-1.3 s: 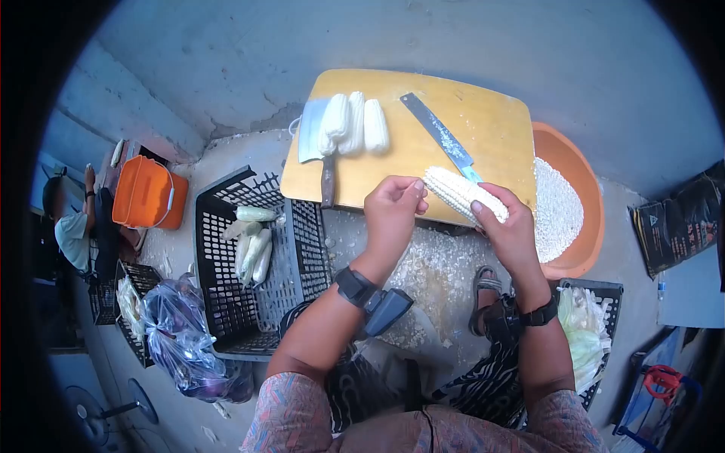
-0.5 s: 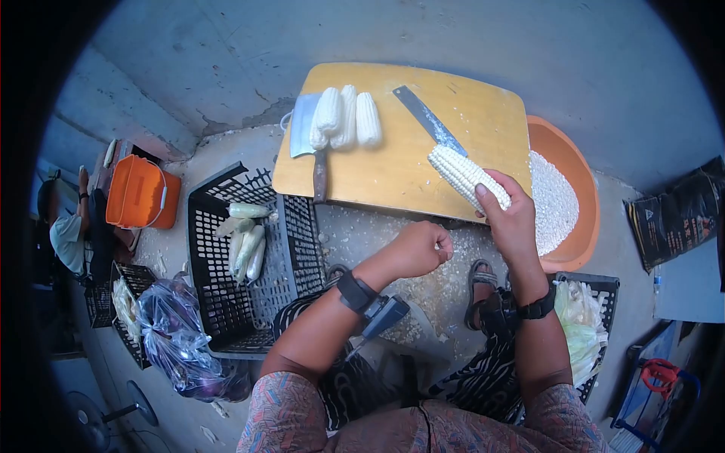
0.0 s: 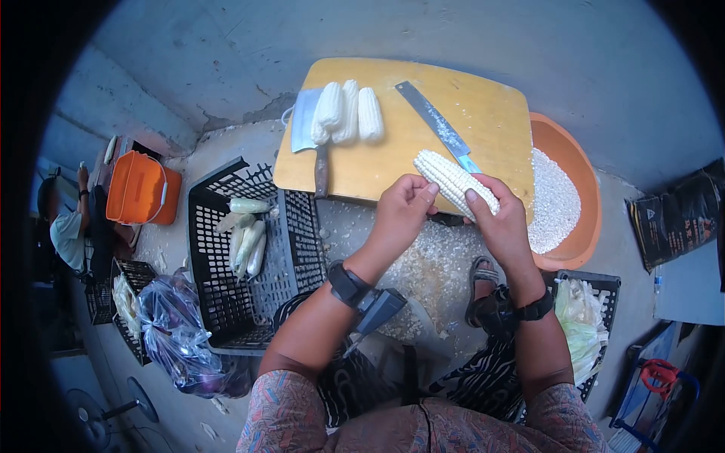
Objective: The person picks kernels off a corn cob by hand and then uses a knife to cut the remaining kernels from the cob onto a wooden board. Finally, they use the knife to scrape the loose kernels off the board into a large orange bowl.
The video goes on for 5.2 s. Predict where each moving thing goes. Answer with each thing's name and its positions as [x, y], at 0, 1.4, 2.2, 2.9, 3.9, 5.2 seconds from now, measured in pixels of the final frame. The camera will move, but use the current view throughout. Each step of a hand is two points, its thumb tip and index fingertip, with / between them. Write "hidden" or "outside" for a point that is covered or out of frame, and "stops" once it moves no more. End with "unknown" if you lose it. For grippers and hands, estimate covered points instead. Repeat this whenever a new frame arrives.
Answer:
husked white corn cob: [455, 185] [459, 185] [453, 194] [452, 191] [475, 179] [454, 186]
left hand: [436, 187]/[436, 189] [434, 193]/[422, 177] [417, 177]/[422, 181] [422, 176]/[432, 177] [435, 211]/[433, 218] [438, 196]/[436, 200]
right hand: [465, 195]/[471, 181] [487, 180]/[465, 180] [468, 192]/[458, 185] [469, 191]/[457, 183] [495, 175]/[479, 169] [464, 193]/[466, 176]

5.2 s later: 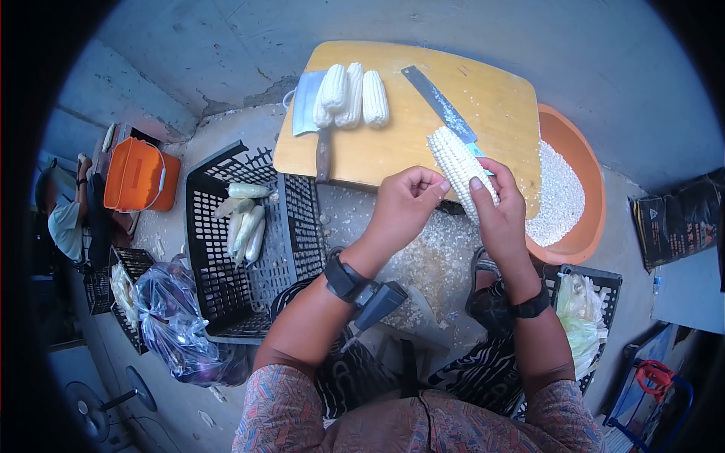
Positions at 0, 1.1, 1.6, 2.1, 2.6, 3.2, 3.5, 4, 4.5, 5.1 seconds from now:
husked white corn cob: [463, 173] [458, 183] [454, 184] [471, 182] [463, 176] [449, 181] [461, 171] [456, 175] [451, 177] [455, 172]
left hand: [447, 184]/[444, 188] [411, 152]/[412, 146] [409, 151]/[402, 156] [436, 188]/[429, 199] [413, 168]/[410, 163] [405, 157]/[398, 162] [427, 173]/[421, 179] [435, 179]/[426, 180] [421, 178]/[415, 183] [431, 179]/[428, 179]
right hand: [474, 182]/[476, 164] [485, 177]/[472, 168] [465, 186]/[456, 175] [485, 179]/[472, 167] [469, 184]/[474, 163] [450, 201]/[460, 172] [461, 190]/[473, 165] [456, 199]/[473, 165] [450, 202]/[467, 169] [453, 197]/[470, 165]

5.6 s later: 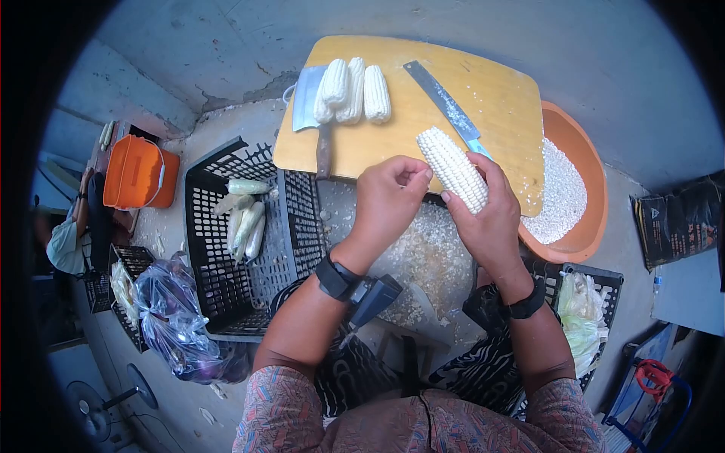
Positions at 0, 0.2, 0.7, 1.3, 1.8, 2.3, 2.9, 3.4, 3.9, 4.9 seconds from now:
husked white corn cob: [453, 170] [454, 173] [462, 173] [429, 167] [401, 149] [393, 144] [409, 154] [407, 154] [455, 170] [461, 163]
left hand: [425, 173]/[424, 174] [424, 173]/[422, 177] [418, 180]/[415, 180] [408, 147]/[411, 136] [376, 132]/[375, 127] [357, 133]/[361, 128] [374, 139]/[380, 135] [372, 135]/[379, 135] [400, 144]/[407, 157] [431, 162]/[439, 160]
right hand: [451, 196]/[472, 160] [452, 199]/[474, 163] [474, 175]/[473, 160] [470, 170]/[456, 157] [450, 195]/[446, 211] [439, 212]/[448, 192] [452, 189]/[451, 188] [445, 213]/[462, 185] [471, 185]/[465, 165] [464, 175]/[466, 156]

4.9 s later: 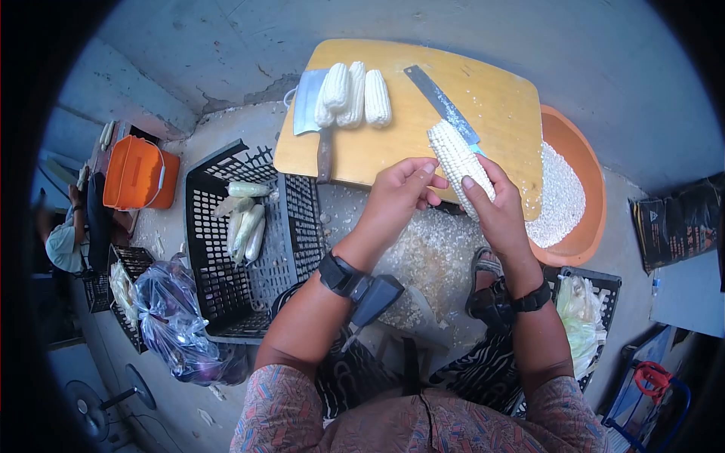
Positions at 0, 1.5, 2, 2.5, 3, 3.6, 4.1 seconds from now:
husked white corn cob: [461, 169] [466, 168] [475, 169] [461, 173] [455, 174] [466, 177] [453, 192]
left hand: [431, 167]/[439, 165] [445, 184]/[450, 188] [433, 181]/[434, 187] [450, 199]/[442, 195] [431, 185]/[429, 190] [433, 218]/[424, 220] [409, 161]/[410, 158]
right hand: [463, 180]/[465, 162] [471, 184]/[481, 159] [481, 177]/[486, 157] [469, 185]/[472, 165] [461, 188]/[468, 166] [482, 176]/[474, 161] [473, 183]/[458, 174]

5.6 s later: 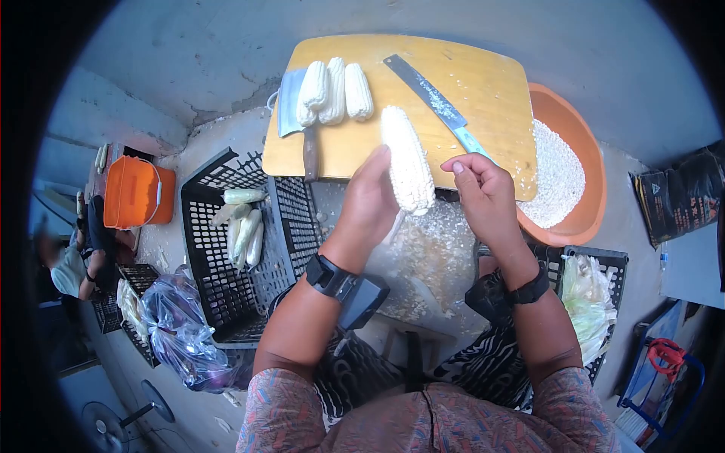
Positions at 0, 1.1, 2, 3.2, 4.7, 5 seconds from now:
husked white corn cob: [408, 161] [384, 171] [377, 166] [424, 193] [415, 185] [422, 189]
left hand: [383, 147]/[409, 142] [353, 149]/[398, 146] [349, 142]/[404, 132] [397, 151]/[448, 168] [385, 146]/[436, 164] [395, 150]/[444, 171]
right hand: [454, 174]/[447, 164] [436, 192]/[438, 192] [406, 215]/[401, 204] [468, 165]/[463, 156] [466, 172]/[464, 175] [462, 166]/[456, 166]

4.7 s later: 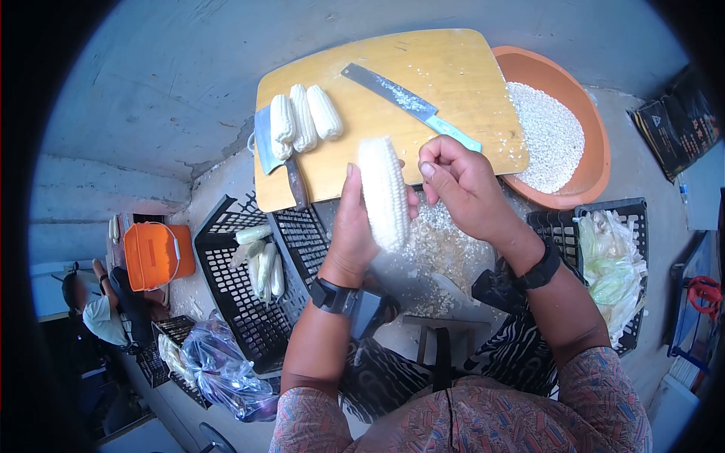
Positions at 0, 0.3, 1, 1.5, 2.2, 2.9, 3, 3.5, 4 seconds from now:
husked white corn cob: [384, 194] [391, 196] [394, 199] [380, 194] [383, 178] [422, 215] [422, 220] [416, 219] [419, 226]
left hand: [344, 165]/[400, 167] [354, 166]/[411, 171] [356, 168]/[410, 167] [341, 165]/[399, 167] [412, 196]/[387, 160] [435, 249]/[426, 206] [434, 255]/[427, 213] [427, 247]/[423, 205] [428, 260]/[429, 219]
right hand: [424, 168]/[424, 172] [420, 163]/[415, 164] [414, 169]/[413, 170] [420, 171]/[422, 174] [421, 186]/[433, 195] [414, 191]/[441, 202] [419, 190]/[440, 208] [415, 198]/[440, 207] [442, 171]/[437, 211]

